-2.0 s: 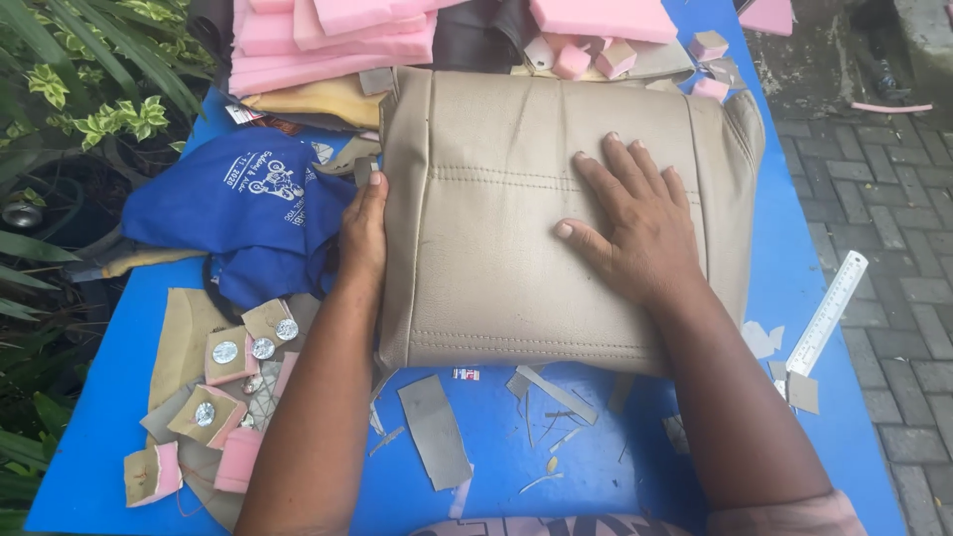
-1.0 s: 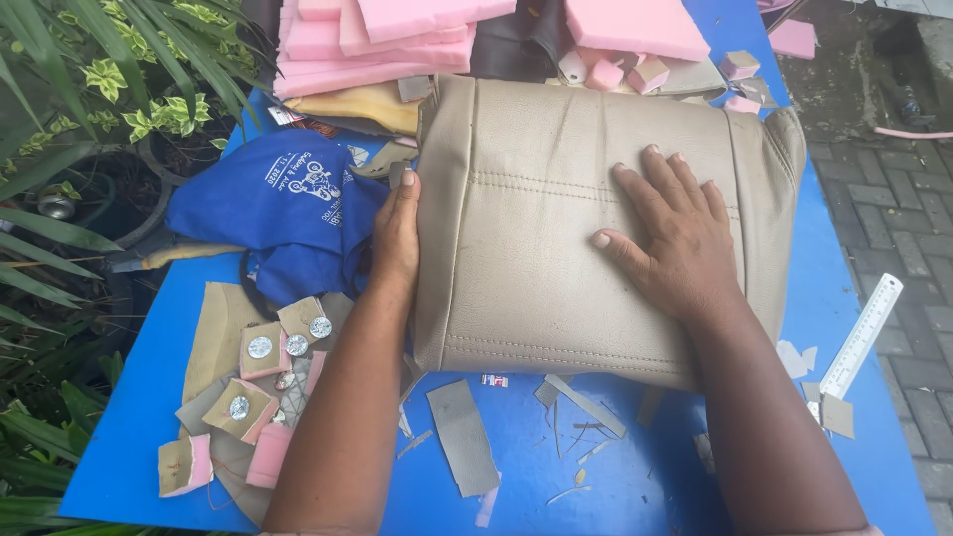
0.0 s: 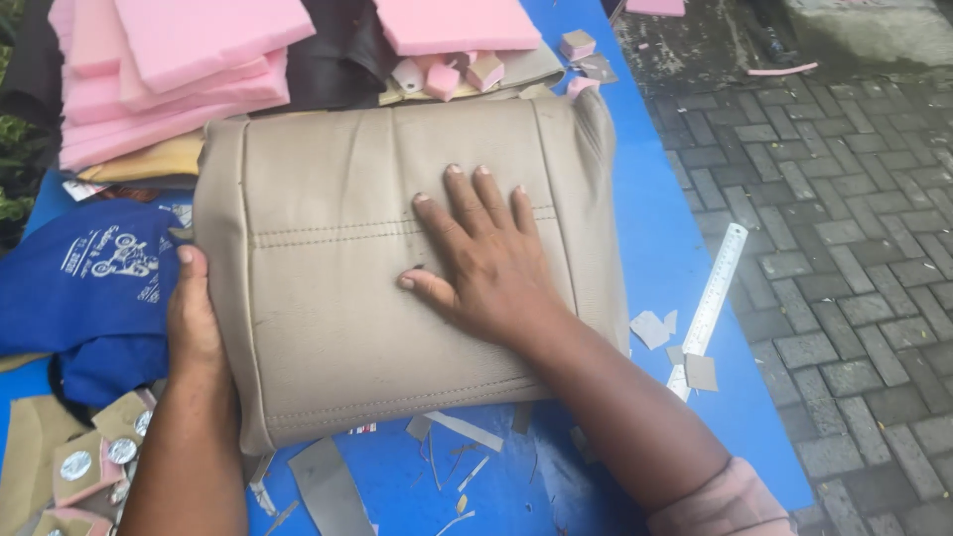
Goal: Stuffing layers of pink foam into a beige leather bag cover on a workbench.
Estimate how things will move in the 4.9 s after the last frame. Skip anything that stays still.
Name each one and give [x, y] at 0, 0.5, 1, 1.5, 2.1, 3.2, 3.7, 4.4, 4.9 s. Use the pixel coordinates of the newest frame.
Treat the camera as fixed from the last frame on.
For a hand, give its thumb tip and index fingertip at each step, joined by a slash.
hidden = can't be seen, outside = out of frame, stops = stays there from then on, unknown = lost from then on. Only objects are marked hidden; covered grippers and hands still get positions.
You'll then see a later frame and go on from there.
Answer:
stack of pink foam layers: hidden hidden hidden hidden [373, 319] [282, 363] stops
left hand: [190, 249]/[224, 243] [288, 264]/[239, 206] [317, 266]/[260, 208] [224, 254]/[236, 230] [165, 278]/[202, 218] [458, 352]/[429, 361] [461, 352]/[433, 358] [424, 331]/[444, 276] [443, 324]/[455, 319]
right hand: [403, 283]/[422, 205] [407, 280]/[418, 213] [428, 270]/[436, 204] [582, 201]/[601, 214] [629, 245]/[626, 243] [531, 303]/[523, 299] [485, 313]/[478, 313] [490, 322]/[476, 314] [490, 320]/[499, 306]

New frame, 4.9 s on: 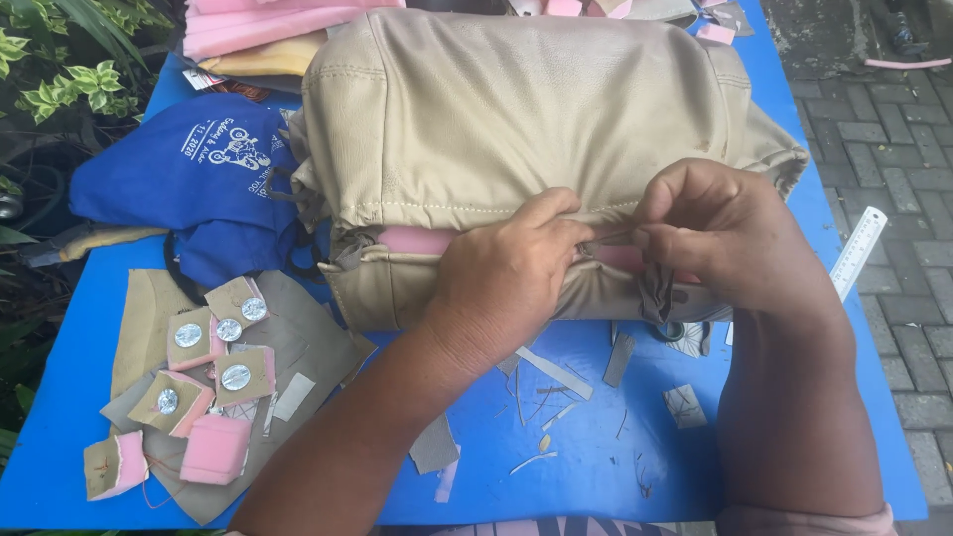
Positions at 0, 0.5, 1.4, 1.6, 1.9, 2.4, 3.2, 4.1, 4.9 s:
left hand: [574, 242]/[587, 240] [564, 243]/[561, 244] [563, 246]/[584, 244] [568, 246]/[586, 245] [572, 246]/[585, 246] [570, 247]/[577, 244] [570, 250]/[569, 246] [552, 251]/[556, 240] [551, 230]/[549, 250]
right hand: [629, 245]/[646, 229] [596, 263]/[585, 258] [616, 259]/[617, 247] [611, 263]/[603, 245] [620, 257]/[635, 233] [638, 238]/[633, 203] [611, 229]/[621, 221] [584, 243]/[575, 239] [588, 237]/[578, 239]

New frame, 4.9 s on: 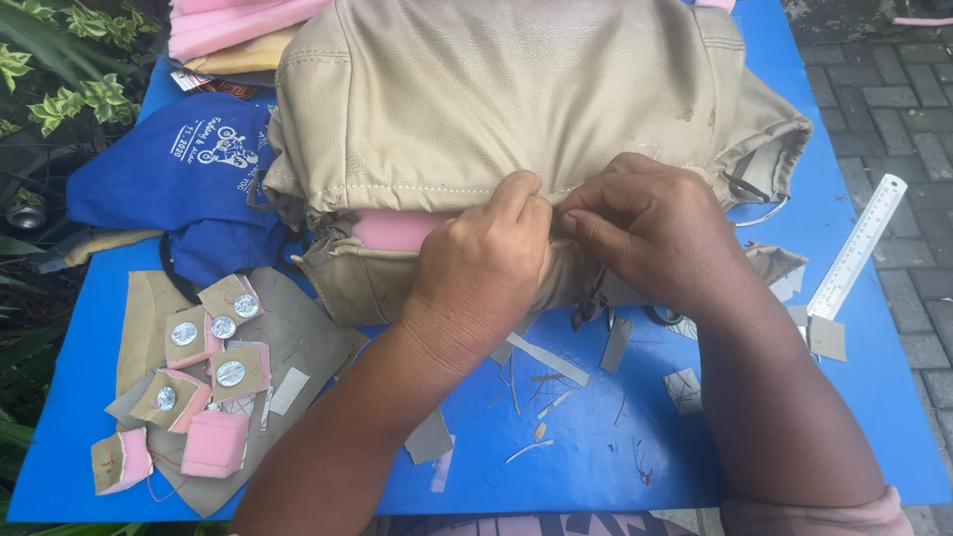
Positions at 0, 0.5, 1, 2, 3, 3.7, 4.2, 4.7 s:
left hand: [530, 213]/[528, 234] [529, 218]/[534, 211] [553, 228]/[557, 212] [537, 228]/[534, 222] [519, 218]/[515, 219] [518, 221]/[509, 232] [526, 228]/[544, 208] [522, 201]/[520, 206]
right hand: [567, 218]/[558, 221] [562, 217]/[552, 220] [582, 215]/[577, 223] [557, 224]/[554, 223] [544, 225]/[543, 215] [564, 219]/[560, 222] [566, 202]/[564, 206] [543, 230]/[551, 210]

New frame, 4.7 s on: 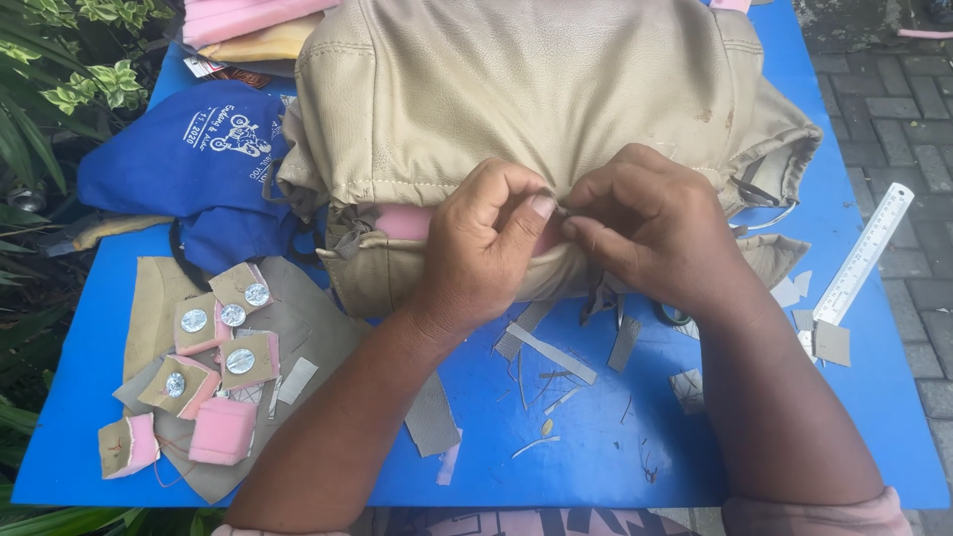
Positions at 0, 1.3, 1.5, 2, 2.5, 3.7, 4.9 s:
beige leather cover: [536, 131] [540, 135] [536, 136] [539, 132] [540, 134] [510, 143] [487, 147]
left hand: [546, 199]/[543, 204] [560, 219]/[545, 209] [555, 213]/[548, 208] [554, 204]/[552, 204] [532, 210]/[539, 230] [375, 264]/[350, 263] [275, 260]/[295, 210]
right hand: [563, 228]/[571, 209] [589, 198]/[578, 207] [589, 203]/[581, 219] [627, 188]/[622, 188] [576, 301]/[572, 241] [382, 250]/[377, 241] [387, 406]/[405, 339]

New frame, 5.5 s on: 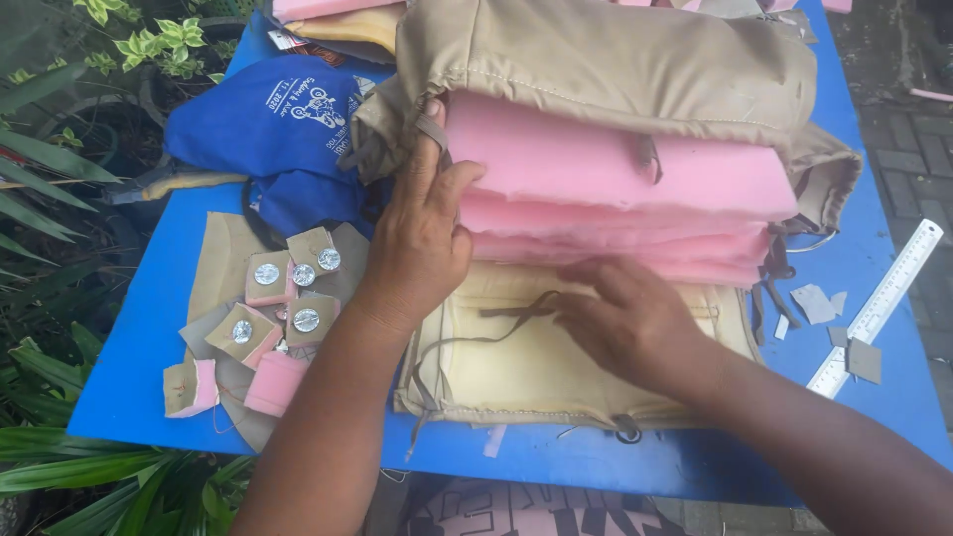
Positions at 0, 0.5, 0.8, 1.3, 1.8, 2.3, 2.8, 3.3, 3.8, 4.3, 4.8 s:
beige leather cover: [603, 97] [614, 90] [608, 98] [611, 89] [641, 75] [626, 47] [623, 71] [618, 70] [616, 70] [634, 48] [612, 55]
stack of pink foam layers: [614, 194] [635, 183] [638, 190] [648, 197] [720, 195] [644, 164] [625, 183] [621, 196] [641, 192] [634, 172] [601, 167]
left hand: [441, 221]/[479, 171] [492, 240]/[477, 201] [592, 405]/[596, 361] [625, 369]/[624, 366] [643, 111]/[635, 114] [634, 94]/[629, 90] [640, 146]/[631, 137] [633, 135]/[616, 136] [626, 143]/[615, 135] [643, 102]/[635, 97] [589, 243]/[594, 251]
right hand: [555, 315]/[556, 301] [565, 244]/[566, 201] [555, 254]/[557, 198] [569, 225]/[552, 190] [591, 216]/[576, 198] [576, 233]/[588, 187] [594, 217]/[601, 181] [635, 225]/[674, 137] [756, 143]/[790, 124] [621, 225]/[660, 184] [601, 214]/[648, 133]

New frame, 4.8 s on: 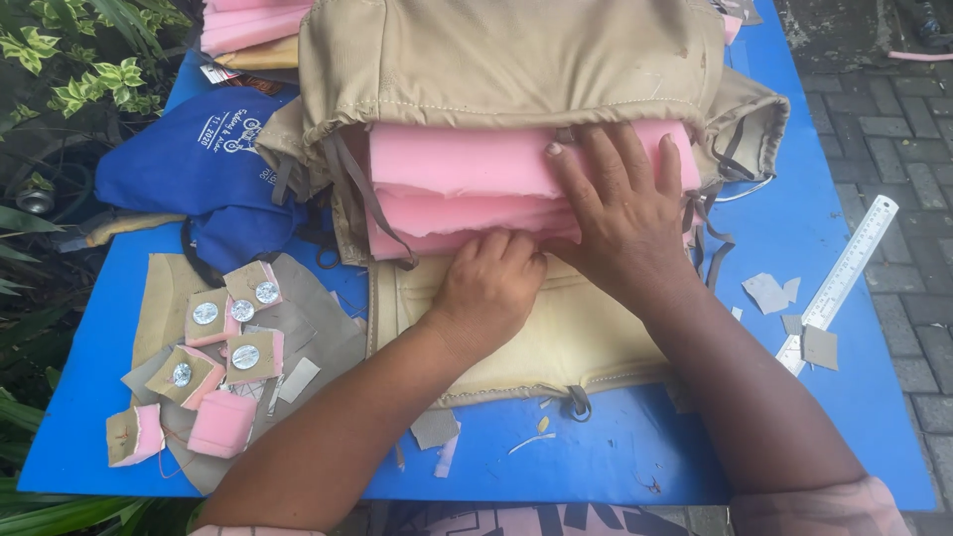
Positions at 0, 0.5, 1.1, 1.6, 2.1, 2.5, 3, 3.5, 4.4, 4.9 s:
beige leather cover: [518, 77] [517, 74] [517, 71] [555, 31] [564, 39] [574, 48] [583, 66] [552, 91] [520, 270] [553, 286]
stack of pink foam layers: [524, 186] [529, 180] [527, 180] [542, 160] [558, 206] [550, 215] [563, 218] [543, 216] [543, 124] [549, 132]
left hand: [521, 262]/[527, 270] [505, 247]/[521, 238] [525, 191]/[533, 166] [521, 35]/[494, 40] unknown
right hand: [534, 232]/[556, 152] [562, 215]/[576, 142] [561, 193]/[545, 155] [595, 190]/[580, 155] [578, 287]/[531, 242] [579, 270]/[569, 184] [632, 175]/[588, 144] [565, 266]/[513, 194] [548, 130]/[517, 104] [604, 33]/[605, 16]

